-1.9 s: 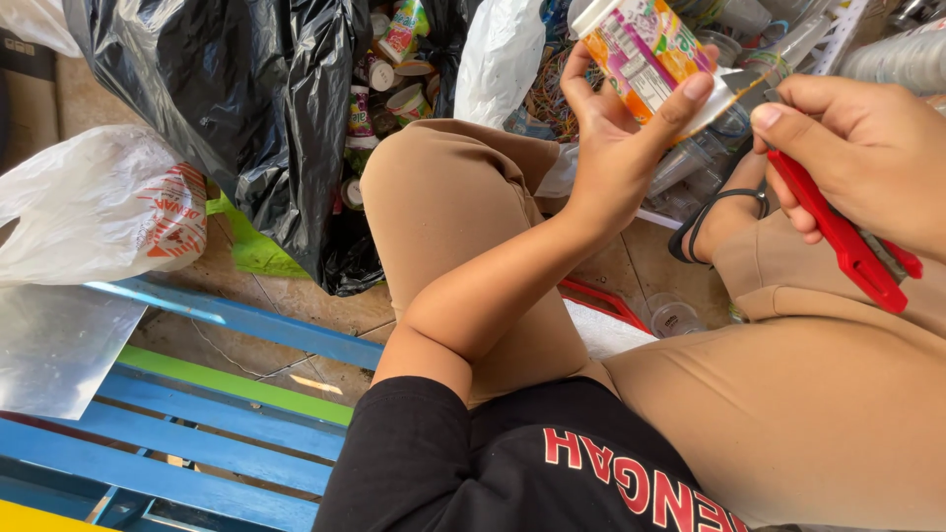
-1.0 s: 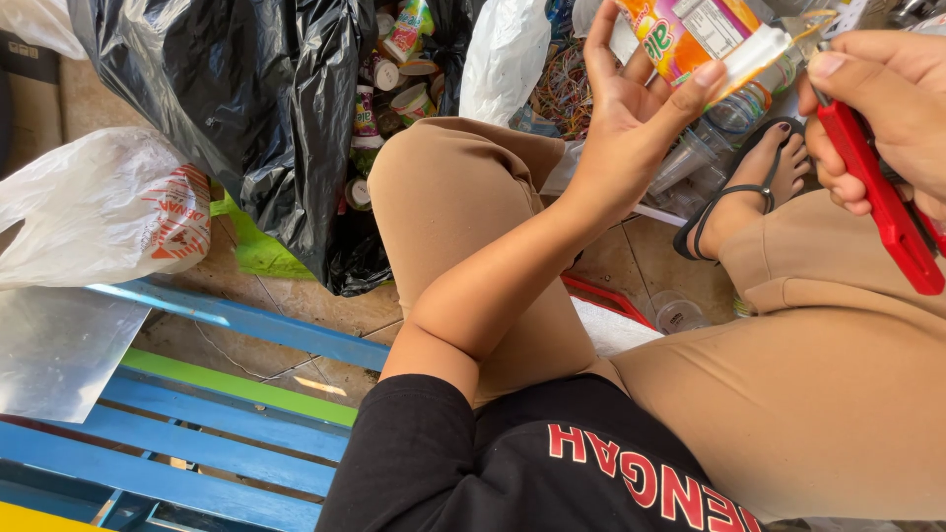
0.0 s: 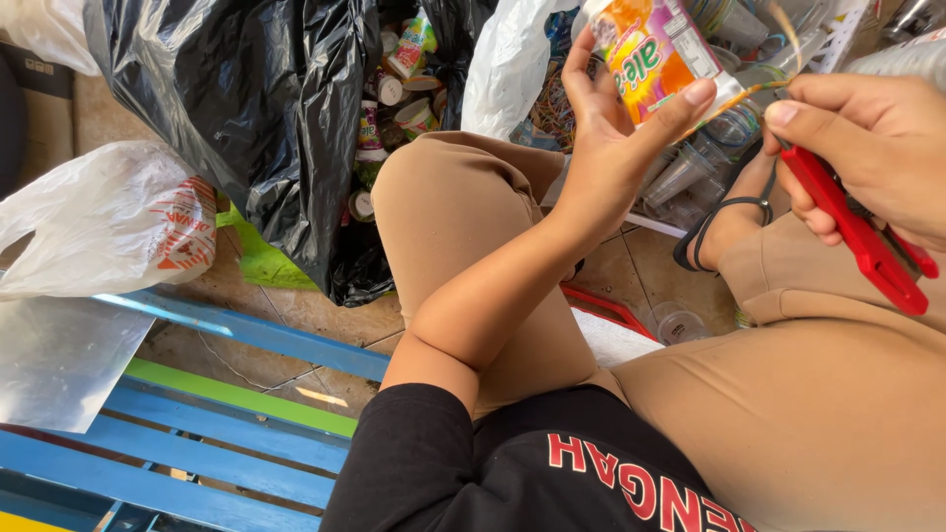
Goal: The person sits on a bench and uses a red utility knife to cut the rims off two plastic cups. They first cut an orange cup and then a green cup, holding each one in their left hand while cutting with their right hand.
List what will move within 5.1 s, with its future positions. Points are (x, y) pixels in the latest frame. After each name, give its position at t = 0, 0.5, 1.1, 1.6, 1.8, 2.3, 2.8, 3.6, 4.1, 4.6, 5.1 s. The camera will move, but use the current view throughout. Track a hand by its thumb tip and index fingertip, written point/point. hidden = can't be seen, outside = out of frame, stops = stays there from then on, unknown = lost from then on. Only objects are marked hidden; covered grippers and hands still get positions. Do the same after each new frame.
red utility knife: (848, 219) (814, 232) (835, 225) (844, 229) (840, 228) (823, 235) (813, 234) (789, 187) (723, 158) (668, 152) (668, 143)
orange plastic cup: (661, 59) (633, 63) (652, 60) (651, 65) (652, 76) (631, 78) (631, 88) (593, 64) (482, 50) (490, 49) (501, 50)
thin orange cup rim strip: (783, 53) (731, 94) (761, 71) (762, 74) (759, 77) (756, 80) (743, 94) hidden hidden hidden hidden
left hand: (691, 108)/(602, 28) (675, 103)/(584, 48) (670, 115)/(587, 35) (678, 110)/(612, 42) (682, 113)/(645, 66) (671, 101)/(629, 66) (674, 106)/(622, 80) (649, 73)/(577, 45) (516, 38)/(491, 24) (523, 40)/(498, 20) (516, 33)/(504, 15)
right hand: (782, 113)/(777, 151) (749, 130)/(747, 170) (772, 106)/(768, 148) (772, 110)/(768, 151) (769, 109)/(765, 151) (752, 122)/(749, 163) (744, 123)/(742, 160) (756, 49)/(747, 127) (629, 102)/(677, 148) (654, 156)/(657, 134) (657, 144)/(668, 148)

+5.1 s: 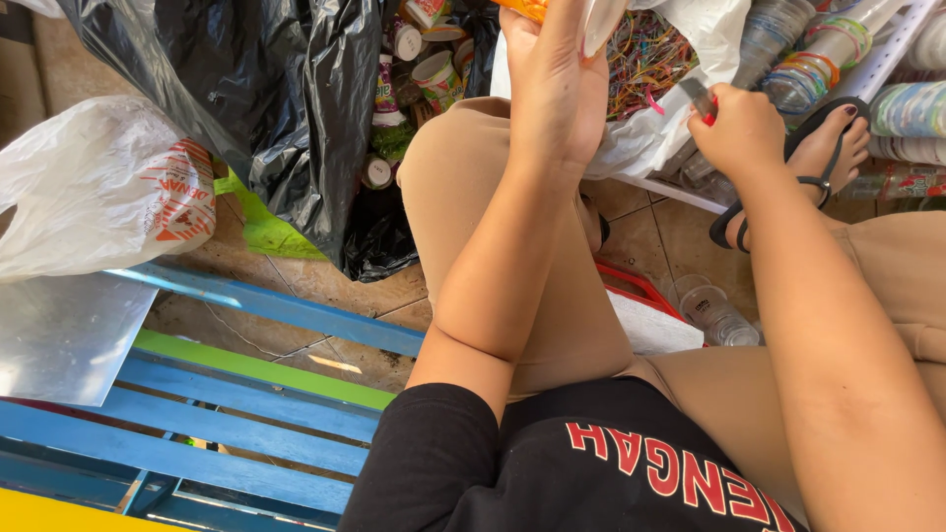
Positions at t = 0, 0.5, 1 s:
red utility knife: (709, 109) (759, 84) (895, 41)
orange plastic cup: (547, 9) (607, 11) (773, 125)
left hand: outside outside (769, 219)/(786, 17)
right hand: (698, 110)/(709, 114) outside (804, 92)/(821, 78)

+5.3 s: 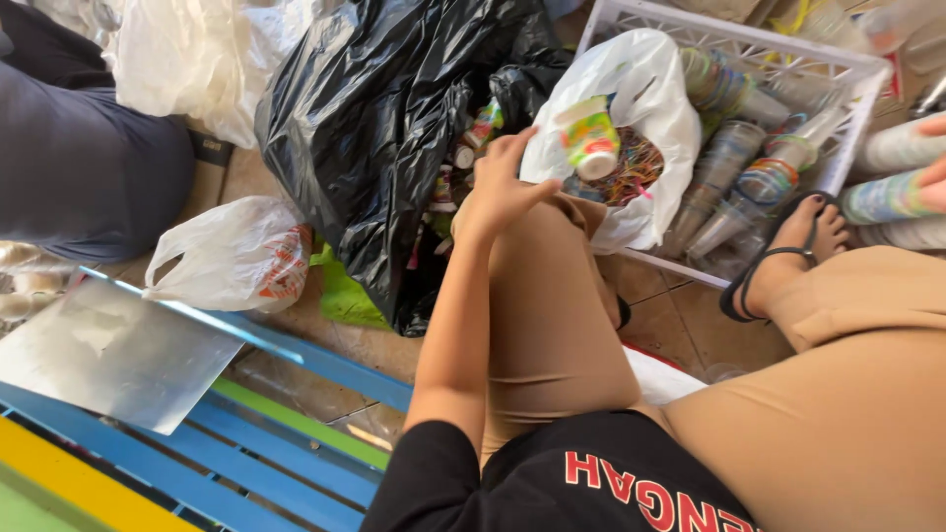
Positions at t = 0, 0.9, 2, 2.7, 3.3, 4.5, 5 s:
red utility knife: hidden outside (876, 206) (878, 206) (848, 200) stops
green plastic cup: (590, 137) (626, 147) (800, 213) (803, 223) (762, 212) stops
left hand: (549, 194)/(542, 146) (634, 146)/(607, 142) (763, 261)/(751, 240) (763, 265)/(748, 249) (744, 245)/(684, 211) (733, 232)/(681, 196) (736, 243)/(685, 202)
right hand: (918, 213)/(906, 144) (913, 272)/(913, 224) (817, 279)/(791, 181) (834, 264)/(805, 184) (778, 271)/(772, 165) (792, 266)/(782, 175) (796, 260)/(782, 165)

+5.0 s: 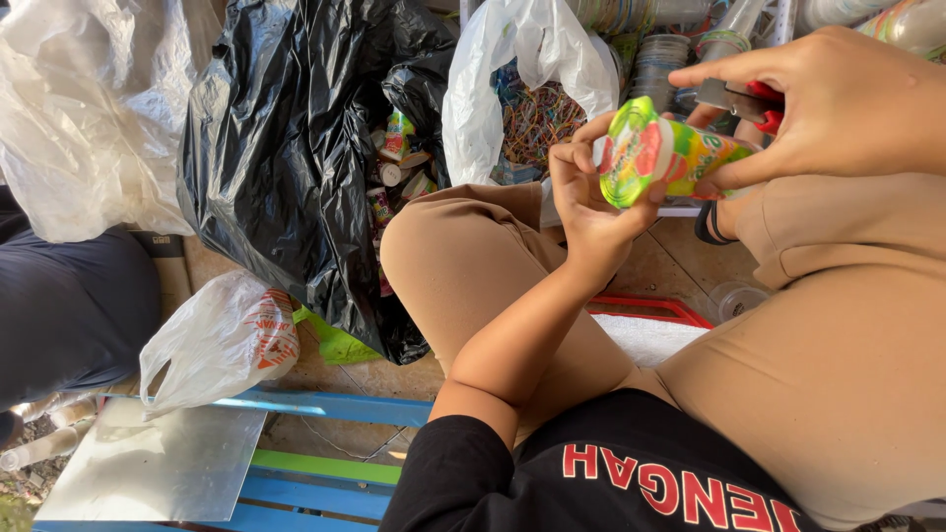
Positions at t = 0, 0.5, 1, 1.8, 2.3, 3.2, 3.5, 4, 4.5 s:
red utility knife: (760, 106) (752, 103) (724, 106) (721, 117) (710, 113) (741, 114) (763, 83) (773, 78) outside
green plastic cup: (673, 155) (674, 140) (656, 139) (604, 145) (628, 130) (621, 126) (636, 105) (625, 123) (637, 236)
left hand: (657, 194)/(591, 167) (634, 169)/(581, 157) (610, 161)/(565, 155) (564, 142)/(573, 110) (579, 127)/(605, 102) (564, 113)/(612, 91) (578, 119)/(611, 83) (626, 171)/(589, 84) (642, 280)/(647, 179)
right hand: (727, 188)/(679, 88) (709, 187)/(683, 83) (688, 183)/(661, 93) (674, 168)/(687, 111) (680, 146)/(680, 94) (695, 139)/(682, 85) (707, 136)/(697, 64) (763, 112)/(742, 75) outside

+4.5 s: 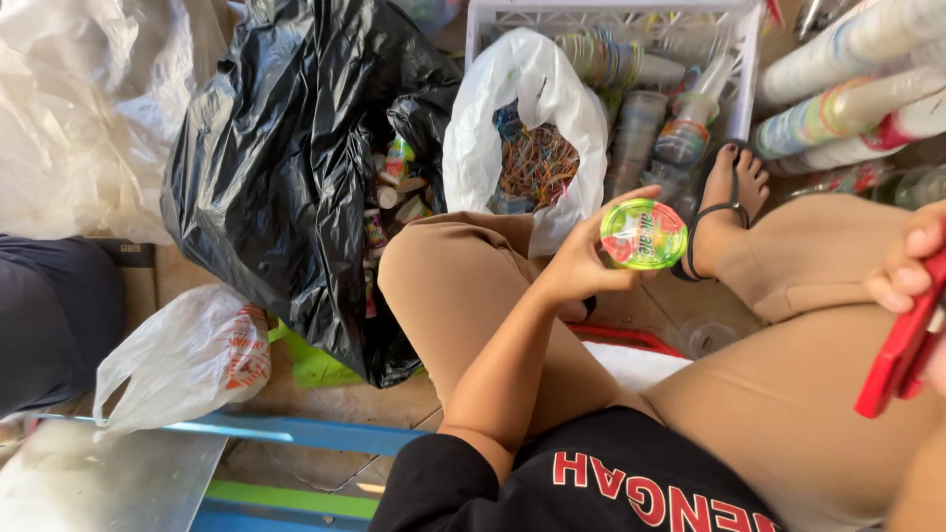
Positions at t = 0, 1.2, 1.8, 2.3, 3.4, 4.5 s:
red utility knife: (909, 332) hidden (844, 170) (871, 239) (823, 224) (776, 203)
green plastic cup: (640, 236) (690, 228) (629, 168) (568, 220) stops
left hand: (639, 278)/(657, 186) (707, 287)/(696, 168) (617, 226)/(654, 139) (527, 255)/(564, 239) (524, 234)/(583, 241) (527, 239)/(577, 233)
right hand: (939, 237)/(930, 241) outside (792, 186)/(821, 119) (874, 254)/(838, 225) (815, 202)/(780, 236) (768, 223)/(764, 160)

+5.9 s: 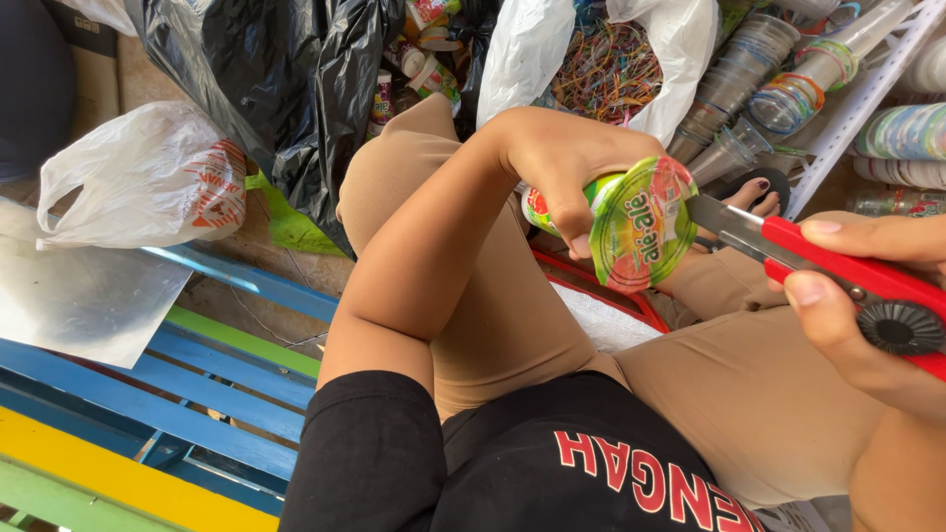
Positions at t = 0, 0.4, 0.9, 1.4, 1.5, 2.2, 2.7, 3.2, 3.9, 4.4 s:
red utility knife: (843, 273) (858, 259) (871, 231) (863, 239) (857, 248) (871, 234) (867, 263) (849, 287) (849, 307) (855, 323)
green plastic cup: (624, 219) (648, 199) (682, 191) (683, 196) (690, 211) (699, 195) (748, 140) (756, 177) (750, 151) (750, 138)
left hand: (573, 241)/(618, 247) (602, 241)/(651, 215) (639, 250)/(707, 192) (630, 251)/(706, 196) (635, 264)/(731, 205) (648, 260)/(741, 189) (748, 200)/(790, 68) (741, 239)/(820, 118) (752, 216)/(810, 92) (744, 220)/(813, 62)
right hand: (807, 285)/(839, 221) (835, 269)/(862, 214) (891, 258)/(895, 196) (874, 267)/(886, 203) (854, 267)/(865, 203) (903, 264)/(915, 224) (839, 239)/(871, 205) (803, 255)/(823, 207) (802, 265)/(815, 235) (810, 273)/(832, 257)

